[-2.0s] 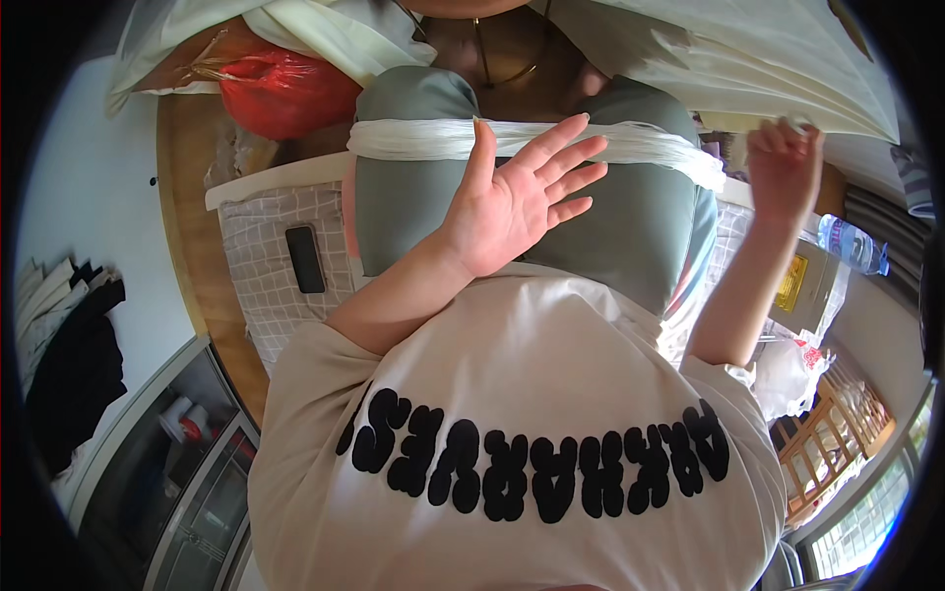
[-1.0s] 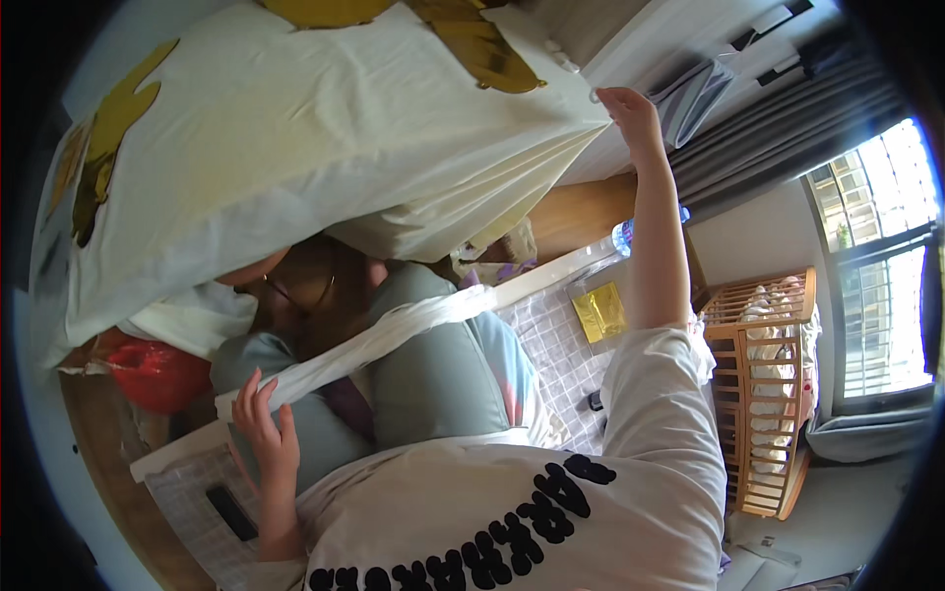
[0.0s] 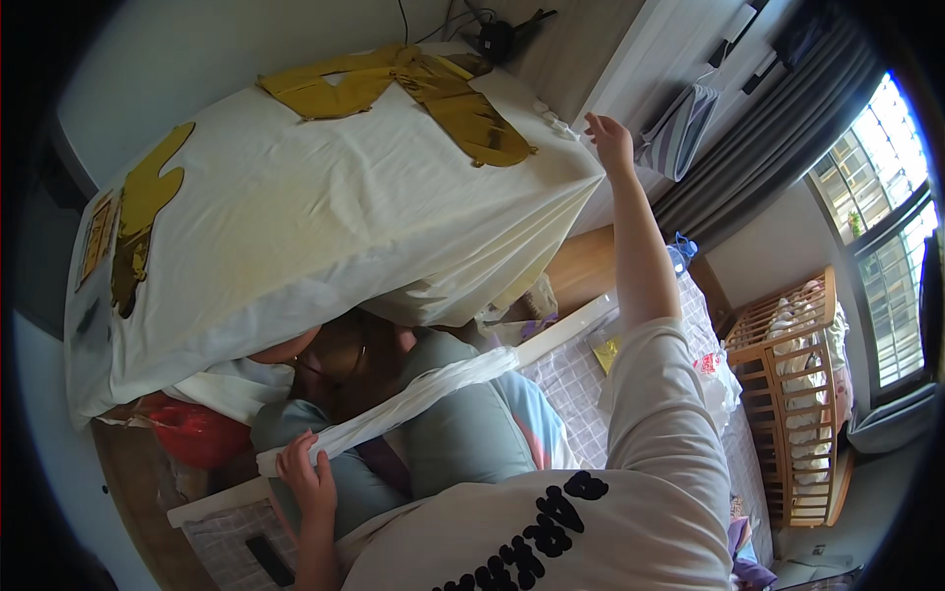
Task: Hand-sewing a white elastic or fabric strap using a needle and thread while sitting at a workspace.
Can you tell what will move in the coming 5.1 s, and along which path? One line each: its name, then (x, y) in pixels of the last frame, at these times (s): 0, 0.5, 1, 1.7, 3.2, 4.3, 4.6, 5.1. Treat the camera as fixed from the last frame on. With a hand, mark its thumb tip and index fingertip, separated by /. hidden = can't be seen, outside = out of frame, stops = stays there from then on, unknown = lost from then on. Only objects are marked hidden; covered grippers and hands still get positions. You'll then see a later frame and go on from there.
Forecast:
large white thread skein: (399, 408) (392, 414) (387, 417) (394, 444) (373, 452) (373, 452) (373, 452) (386, 445)
left hand: (322, 454)/(314, 440) (319, 447)/(300, 426) (306, 456)/(294, 442) (285, 464)/(280, 464) (333, 442)/(333, 468) (350, 468)/(354, 489) (338, 448)/(338, 457) (346, 461)/(340, 452)
right hand: (584, 118)/(582, 120) (521, 261)/(441, 286) (450, 371)/(448, 342) (495, 359)/(464, 371) (633, 557)/(635, 555) (380, 479)/(392, 496) stops

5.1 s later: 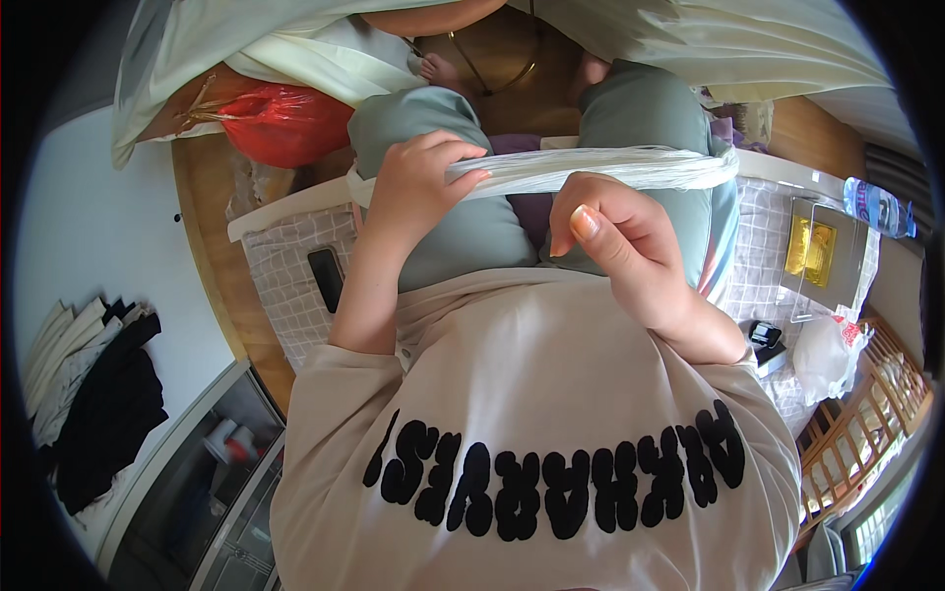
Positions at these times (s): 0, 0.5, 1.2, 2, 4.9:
large white thread skein: (546, 170) (545, 171) (537, 170) (538, 171) (506, 153)
left hand: (483, 172)/(478, 158) (478, 175)/(473, 167) (511, 187)/(506, 178) (530, 185)/(522, 180) (232, 167)/(246, 184)
right hand: (579, 217)/(568, 256) (622, 149)/(616, 144) (572, 170)/(567, 162) (560, 175)/(552, 167) unknown

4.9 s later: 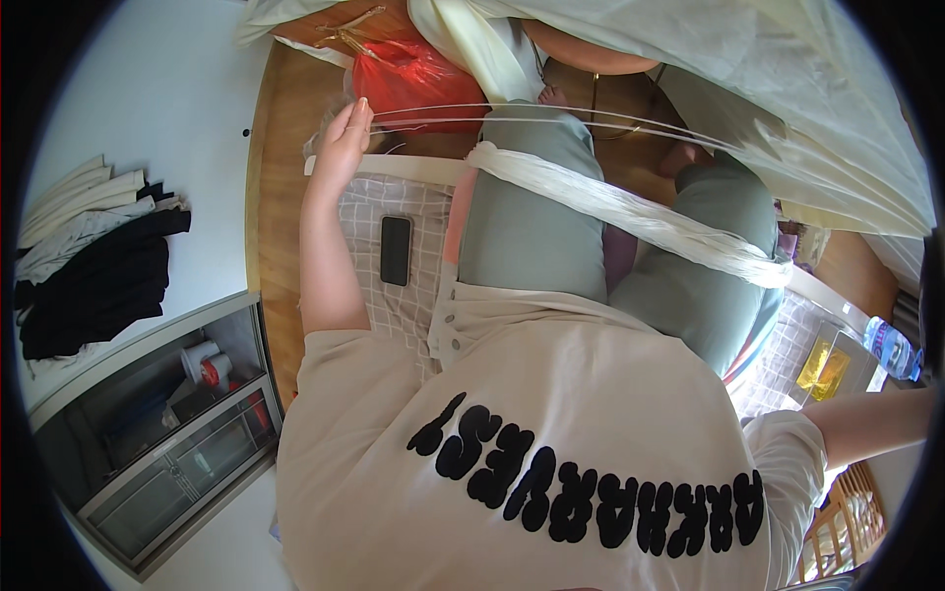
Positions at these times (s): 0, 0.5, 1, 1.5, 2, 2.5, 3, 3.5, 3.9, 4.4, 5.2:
white thread strand: (554, 115) (580, 147) (611, 191) (646, 249) (621, 247) (645, 249) (647, 253) (634, 247) (651, 256) (644, 253) (631, 260)
left hand: (365, 101)/(370, 123) (421, 215)/(393, 199) (456, 235)/(418, 207) (651, 282)/(648, 265) (599, 220)/(614, 236) (629, 254)/(617, 267) (624, 232)/(641, 240) (629, 258)/(623, 239) (632, 273)/(624, 253) (628, 267)/(621, 242) (590, 263)/(614, 268)

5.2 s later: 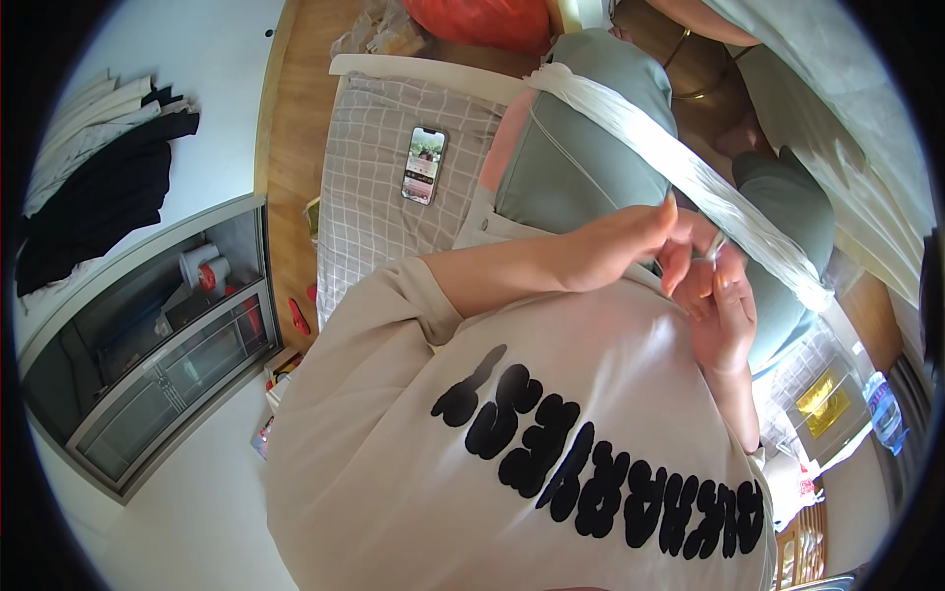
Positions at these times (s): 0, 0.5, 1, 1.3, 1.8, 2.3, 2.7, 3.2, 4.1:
white thread strand: (715, 248) (686, 256) (700, 253) (681, 249) (698, 218) (692, 219) (690, 221) (693, 213) (674, 262)
left hand: (686, 245)/(694, 251) (676, 181)/(649, 244) (695, 273)/(672, 237) (674, 187)/(667, 250) (683, 217)/(679, 212) (687, 238)/(699, 214) (695, 225)/(676, 233) (687, 227)/(684, 218) (658, 284)/(671, 276)
right hand: (728, 268)/(709, 292) (736, 272)/(718, 296) (734, 273)/(715, 297) (731, 257)/(713, 269) (724, 247)/(705, 271) (708, 246)/(695, 269) (704, 226)/(686, 240) (702, 229)/(692, 228) (688, 283)/(708, 281)

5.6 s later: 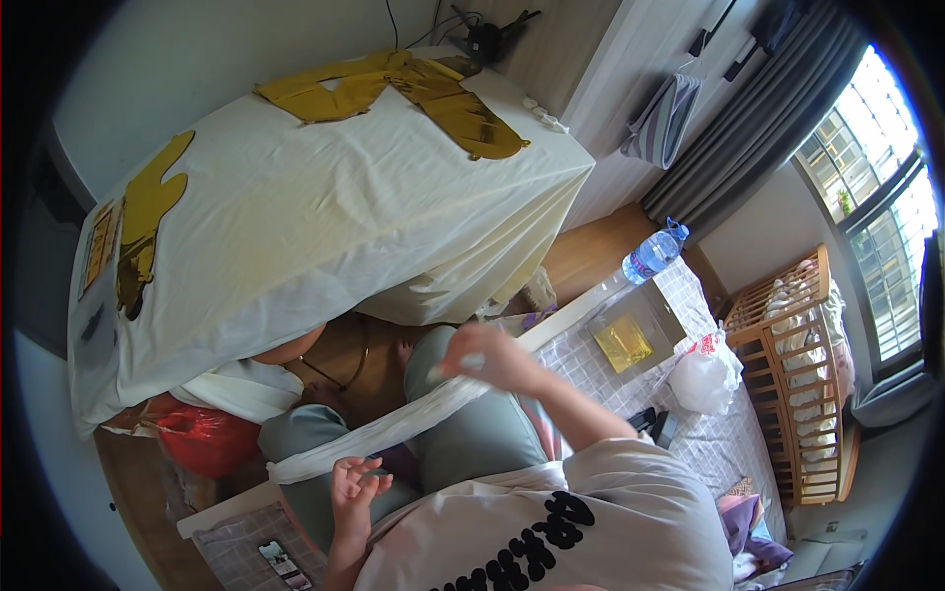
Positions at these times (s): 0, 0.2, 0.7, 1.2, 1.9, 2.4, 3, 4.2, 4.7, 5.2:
white thread strand: (440, 369) (556, 175) (571, 140) (578, 136) (570, 140) (577, 143) (565, 135) hidden hidden hidden
left hand: (376, 478)/(363, 463) (368, 483)/(357, 474) (365, 478)/(355, 469) (369, 477)/(359, 467) (370, 477)/(360, 467) (372, 477)/(363, 466) (373, 478)/(364, 466) outside (358, 503)/(370, 481) (387, 437)/(381, 420)
right hand: (455, 371)/(451, 367) (556, 188)/(555, 180) (577, 143)/(577, 138) (586, 137)/(581, 127) (575, 133)/(580, 120) (568, 145)/(576, 125) (565, 142)/(572, 123) (456, 381)/(449, 371) (434, 403)/(430, 398) (434, 399)/(428, 395)

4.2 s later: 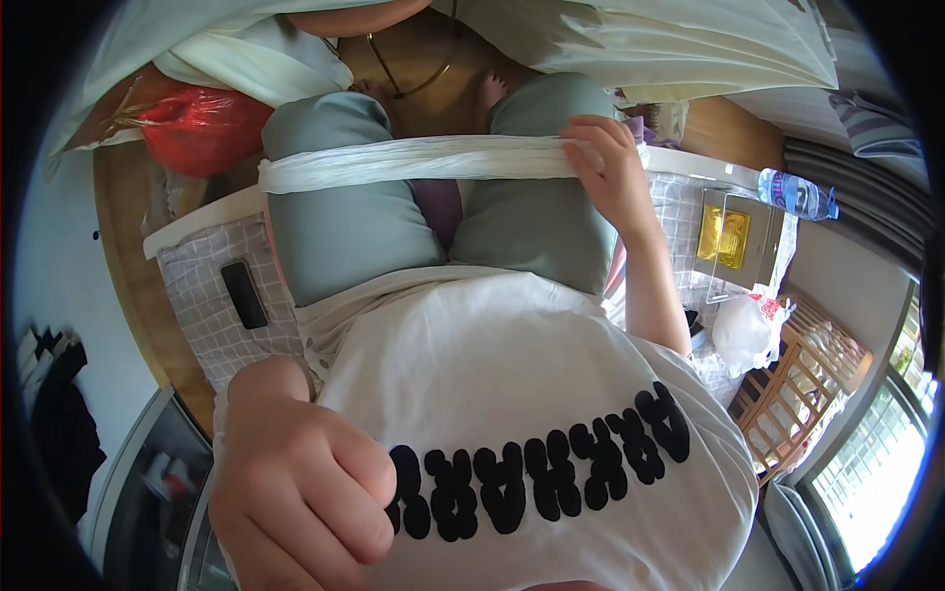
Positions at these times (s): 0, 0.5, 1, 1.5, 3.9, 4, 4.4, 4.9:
large white thread skein: (443, 157) (443, 157) (469, 156) (453, 157) stops
white thread strand: hidden hidden hidden (476, 139) (456, 183) (426, 189) (421, 195) (428, 210)
left hand: outside (379, 272)/(415, 234) (452, 167)/(455, 141) (428, 169)/(407, 160) (178, 202)/(188, 217) (189, 219)/(197, 232) (287, 205)/(260, 161) (427, 240)/(439, 245)
right hand: (577, 145)/(575, 128) (532, 154)/(529, 144) (537, 150)/(532, 140) (548, 124)/(542, 126) unknown

